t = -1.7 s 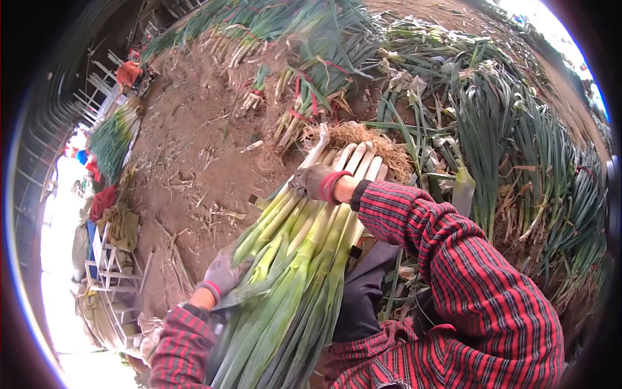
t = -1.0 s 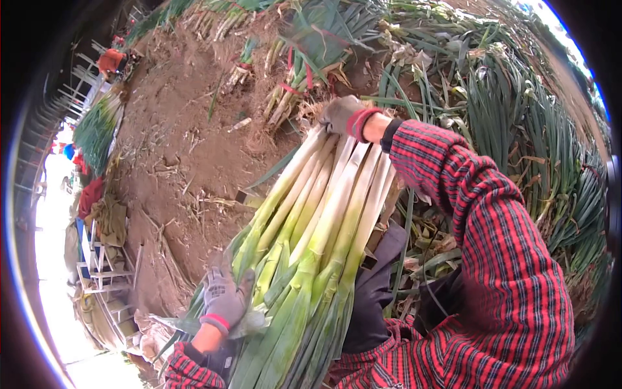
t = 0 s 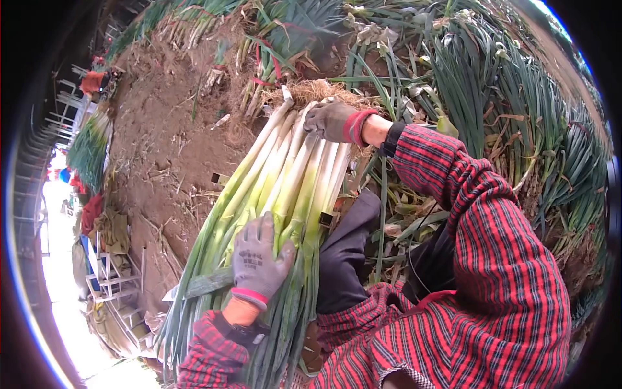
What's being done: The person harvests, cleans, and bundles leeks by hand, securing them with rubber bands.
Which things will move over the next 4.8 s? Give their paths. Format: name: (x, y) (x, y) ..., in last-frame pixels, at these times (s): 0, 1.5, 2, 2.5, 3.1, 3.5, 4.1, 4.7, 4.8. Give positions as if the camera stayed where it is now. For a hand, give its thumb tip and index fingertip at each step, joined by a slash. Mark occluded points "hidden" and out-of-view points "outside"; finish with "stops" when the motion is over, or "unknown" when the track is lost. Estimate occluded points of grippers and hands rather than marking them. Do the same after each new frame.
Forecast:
leek with a bent white root end: (223, 201) (223, 201) (223, 201) (223, 201) (223, 201) (223, 201) (222, 207) (209, 205) (197, 193)
right hand: (320, 132)/(308, 130) (297, 124)/(294, 111) (479, 227)/(478, 227) (354, 132)/(349, 128) (297, 119)/(295, 116) (294, 130)/(294, 121) (264, 133)/(255, 126) (227, 175)/(216, 171) (213, 162)/(205, 161)

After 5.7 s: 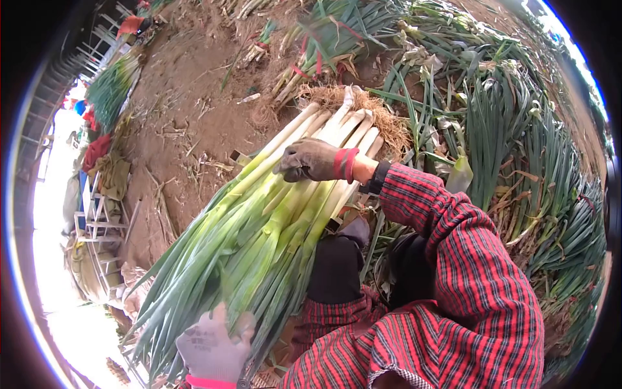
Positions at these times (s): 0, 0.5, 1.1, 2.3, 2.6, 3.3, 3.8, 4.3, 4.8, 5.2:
leek with a bent white root end: (262, 194) (271, 199) (282, 195) stops
leek with loose white skin: hidden hidden hidden (470, 213) (485, 210) (301, 69) (251, 195) (256, 197) (264, 185) (263, 188)
left hand: (254, 331)/(220, 309) (257, 239)/(250, 205) (292, 246)/(267, 202) unknown
right hand: (296, 174)/(278, 172) (289, 186)/(276, 182) (339, 120)/(334, 111) (476, 222)/(482, 224) (486, 214)/(486, 212) (366, 115)/(341, 75) (274, 188)/(253, 183) (277, 189)/(258, 182) (331, 124)/(319, 115) (327, 126)/(320, 123)

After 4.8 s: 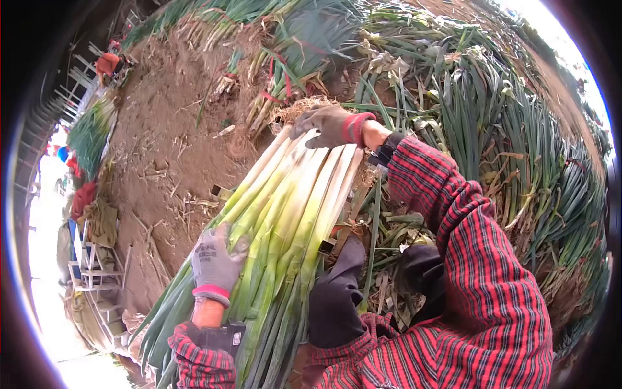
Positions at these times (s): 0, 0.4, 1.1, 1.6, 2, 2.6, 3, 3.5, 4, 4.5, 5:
right hand: (307, 143)/(294, 136) (304, 146)/(296, 143) (299, 146)/(294, 147) (295, 122)/(293, 125) (351, 63)/(350, 58) (311, 130)/(300, 129) (305, 131)/(299, 133) (306, 138)/(301, 137) (319, 96)/(313, 95) (323, 130)/(311, 126) (323, 132)/(315, 131)

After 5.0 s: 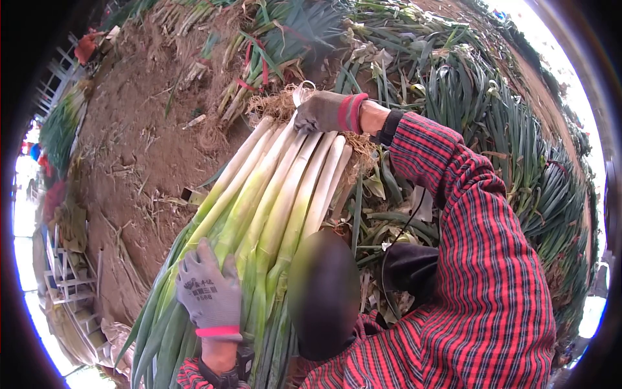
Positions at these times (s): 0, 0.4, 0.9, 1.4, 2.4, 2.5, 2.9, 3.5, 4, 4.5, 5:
leek with loose white skin: (232, 228) (232, 228) (232, 228) (232, 228) (228, 236) (229, 230) (223, 236) (223, 238) (227, 231) stops
left hand: (226, 259)/(201, 243) (226, 260)/(201, 245) (228, 260)/(203, 244) (227, 260)/(205, 245) (226, 261)/(209, 253) (226, 263)/(214, 256) (221, 253)/(208, 252) (216, 254)/(207, 247) stops
right hand: (310, 126)/(300, 125) (321, 92)/(319, 90) (335, 88)/(336, 82) (325, 113)/(312, 107) (218, 160)/(212, 171) (174, 225)/(175, 231) (242, 107)/(241, 120) (247, 88)/(246, 103) (277, 86)/(283, 98) (301, 82)/(302, 88) (256, 141)/(248, 140)

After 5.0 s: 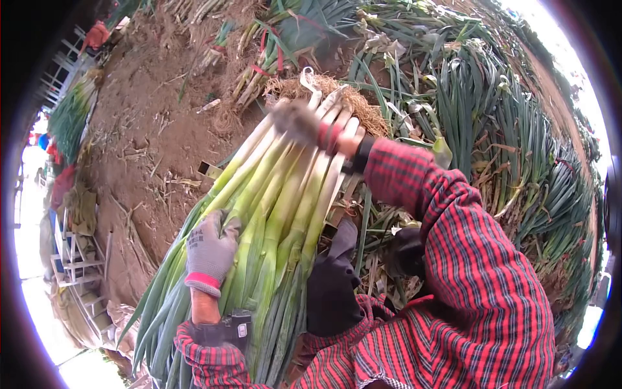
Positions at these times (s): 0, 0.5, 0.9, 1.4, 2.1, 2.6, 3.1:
leek with loose white skin: (240, 206) (243, 207) (245, 205) (245, 201) (257, 173) stops
left hand: (231, 223)/(222, 213) (233, 231)/(225, 215) (232, 226)/(224, 213) (241, 223)/(227, 212) (267, 240)/(229, 205) (262, 236)/(235, 200) (264, 244)/(230, 205)
right hand: (273, 120)/(265, 119) (312, 72)/(318, 61) (321, 92)/(319, 84) (337, 93)/(331, 92) (460, 139)/(462, 140) (465, 233)/(467, 230) (453, 198)/(458, 197)

